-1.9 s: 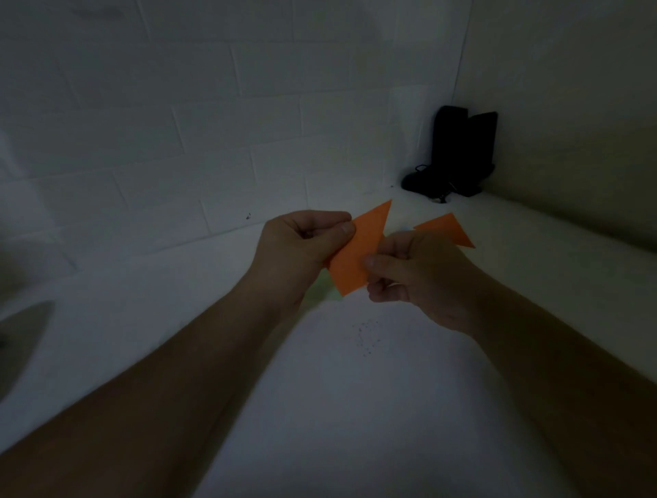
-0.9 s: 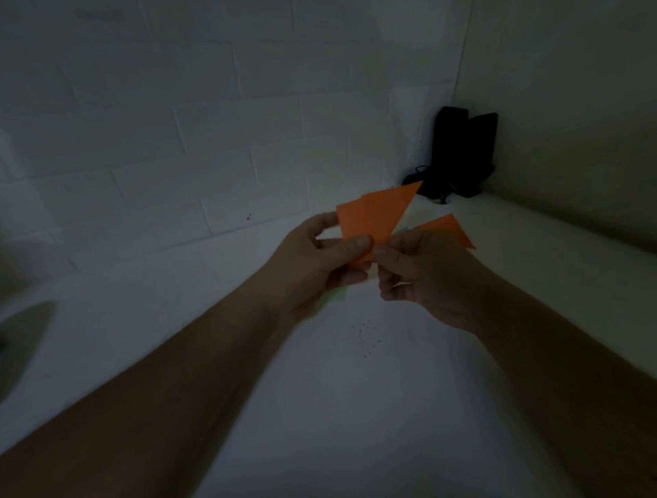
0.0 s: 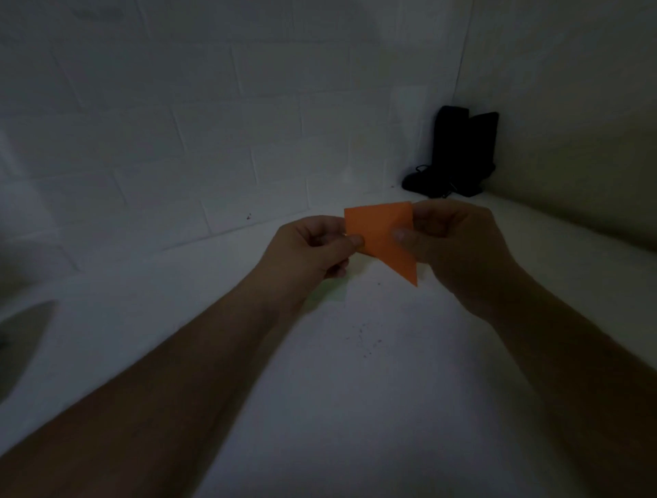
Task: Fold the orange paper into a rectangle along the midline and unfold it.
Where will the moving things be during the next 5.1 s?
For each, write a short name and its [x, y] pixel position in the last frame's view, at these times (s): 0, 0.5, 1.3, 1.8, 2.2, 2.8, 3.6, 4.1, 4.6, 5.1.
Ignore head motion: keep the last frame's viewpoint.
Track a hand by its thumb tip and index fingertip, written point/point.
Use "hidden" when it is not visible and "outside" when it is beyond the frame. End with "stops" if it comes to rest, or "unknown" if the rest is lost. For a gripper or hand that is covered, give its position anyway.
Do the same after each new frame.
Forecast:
orange paper square: [383, 233] [378, 218] [385, 205] [381, 213] [380, 216] [380, 221] [380, 233] [385, 243] [389, 247] [389, 257]
left hand: [354, 243]/[356, 237] [349, 231]/[352, 224] [359, 240]/[358, 223] [350, 224]/[352, 226] [349, 224]/[353, 232] [350, 225]/[348, 230] [358, 229]/[358, 224] [359, 226]/[360, 227] [360, 231]/[363, 226] [362, 241]/[368, 249]
right hand: [392, 235]/[399, 217] [395, 223]/[396, 215] [389, 237]/[390, 220] [394, 218]/[394, 227] [396, 214]/[398, 228] [394, 215]/[413, 212] [401, 207]/[398, 230] [392, 226]/[390, 216] [395, 225]/[392, 221] [391, 237]/[383, 228]

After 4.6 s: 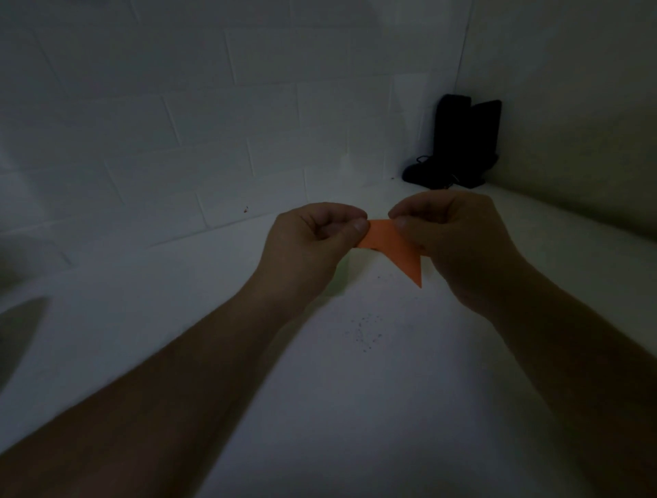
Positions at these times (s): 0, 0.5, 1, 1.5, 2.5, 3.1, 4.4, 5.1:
orange paper square: [389, 238] [389, 249] [392, 252] [387, 252] [380, 239] [378, 233] [377, 244] [374, 250]
left hand: [359, 222]/[362, 217] [361, 232]/[368, 241] [361, 230]/[369, 244] [362, 234]/[369, 243] [351, 225]/[359, 233] [347, 220]/[358, 227] [367, 231]/[371, 234] [366, 230]/[371, 235]
right hand: [395, 216]/[392, 211] [391, 228]/[382, 218] [386, 231]/[383, 241] [380, 234]/[379, 239] [394, 223]/[393, 228] [406, 206]/[397, 211] [384, 221]/[385, 221] [377, 220]/[378, 232]

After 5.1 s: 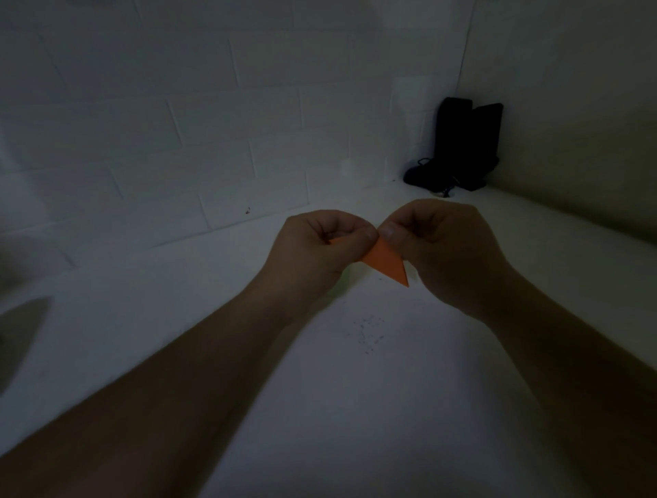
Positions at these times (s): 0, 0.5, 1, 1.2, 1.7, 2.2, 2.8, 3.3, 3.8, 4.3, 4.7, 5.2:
orange paper square: [377, 252] [388, 235] [387, 226] [386, 224] [375, 225] [373, 246] [383, 265] [386, 261] [387, 262] [384, 239] [372, 249] [369, 267]
left hand: [369, 232]/[374, 237] [361, 225]/[366, 225] [353, 213]/[357, 219] [351, 213]/[355, 219] [352, 206]/[358, 216] [360, 226]/[366, 221] [375, 246]/[365, 207] [369, 244]/[357, 201] [370, 243]/[360, 204] [362, 218]/[387, 222] [354, 226]/[373, 221] [357, 257]/[360, 253]
right hand: [380, 223]/[381, 234] [397, 208]/[395, 218] [406, 198]/[402, 206] [408, 197]/[405, 210] [379, 229]/[388, 223] [386, 220]/[402, 195] [399, 239]/[396, 192] [404, 238]/[399, 194] [391, 241]/[393, 198] [406, 228]/[403, 198] [395, 255]/[389, 186] [380, 288]/[383, 271]

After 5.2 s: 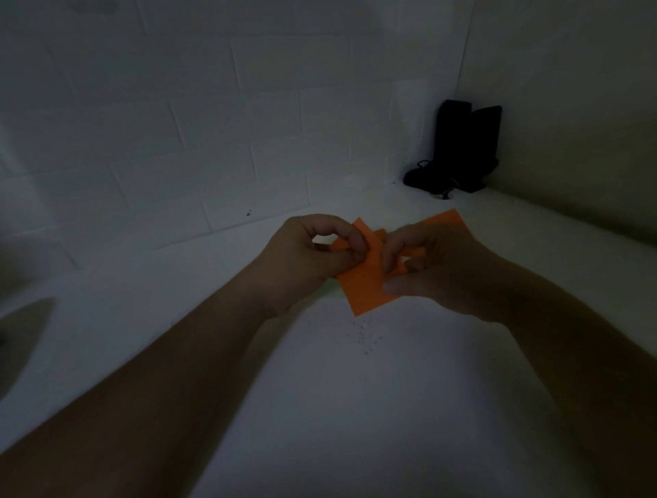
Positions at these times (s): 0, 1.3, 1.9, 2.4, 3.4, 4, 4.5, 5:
orange paper square: [368, 268] [374, 214] [373, 206] [384, 191] [378, 210] [381, 216] [380, 221] [376, 219]
left hand: [356, 259]/[359, 254] [358, 242]/[364, 227] [358, 234]/[358, 221] [361, 231]/[357, 220] [364, 235]/[358, 218] [370, 246]/[371, 234] [367, 248]/[362, 232] [363, 248]/[355, 228]
right hand: [379, 290]/[382, 272] [384, 241]/[376, 227] [380, 253]/[376, 228] [391, 218]/[399, 219] [377, 231]/[395, 200] [378, 240]/[389, 208] [376, 249]/[384, 208] [383, 244]/[400, 199]

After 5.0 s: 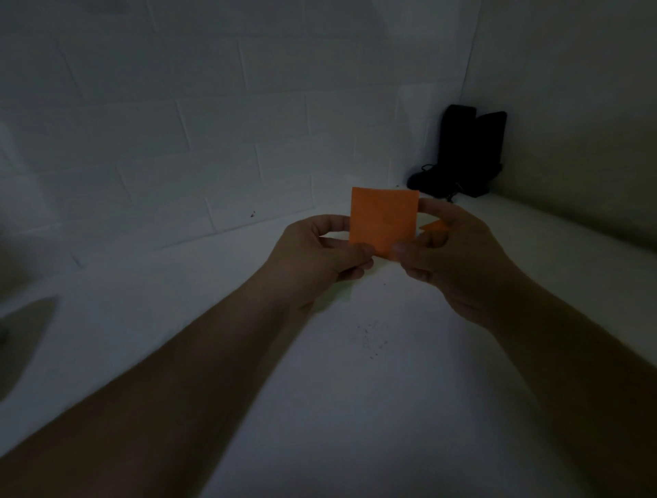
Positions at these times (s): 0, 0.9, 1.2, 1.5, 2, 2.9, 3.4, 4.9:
orange paper square: [383, 223] [380, 225] [391, 265] [393, 264] [400, 245] [407, 244] [407, 238] [406, 269]
left hand: [369, 252]/[362, 231] [369, 246]/[346, 210] [364, 250]/[356, 240] [362, 249]/[366, 240] [365, 257]/[378, 241] [362, 274]/[385, 234] [376, 248]/[382, 224] [380, 253]/[380, 243]
right hand: [389, 248]/[407, 203] [398, 233]/[427, 173] [393, 262]/[378, 229] [382, 287]/[366, 261] [389, 251]/[380, 244] [382, 249]/[390, 248] [386, 238]/[393, 228] [387, 240]/[391, 238]

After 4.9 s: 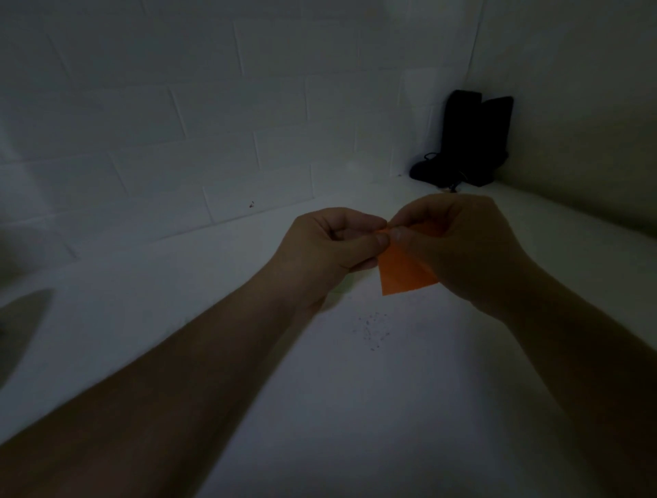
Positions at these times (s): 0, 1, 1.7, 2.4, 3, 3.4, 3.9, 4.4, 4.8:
orange paper square: [409, 259] [409, 262] [409, 265] [404, 260] [401, 262] [404, 266] [407, 265] [400, 248] [384, 226]
left hand: [381, 243]/[381, 231] [376, 236]/[378, 232] [376, 239]/[370, 214] [367, 237]/[362, 210] [382, 255]/[376, 207] [373, 256]/[378, 209] [363, 250]/[364, 187] [367, 242]/[374, 239] [350, 230]/[358, 230]
right hand: [389, 229]/[393, 226] [398, 229]/[396, 202] [386, 233]/[396, 181] [386, 245]/[407, 177] [392, 254]/[409, 181] [395, 261]/[404, 187] [394, 264]/[401, 191] [404, 249]/[416, 184] [398, 235]/[408, 169]

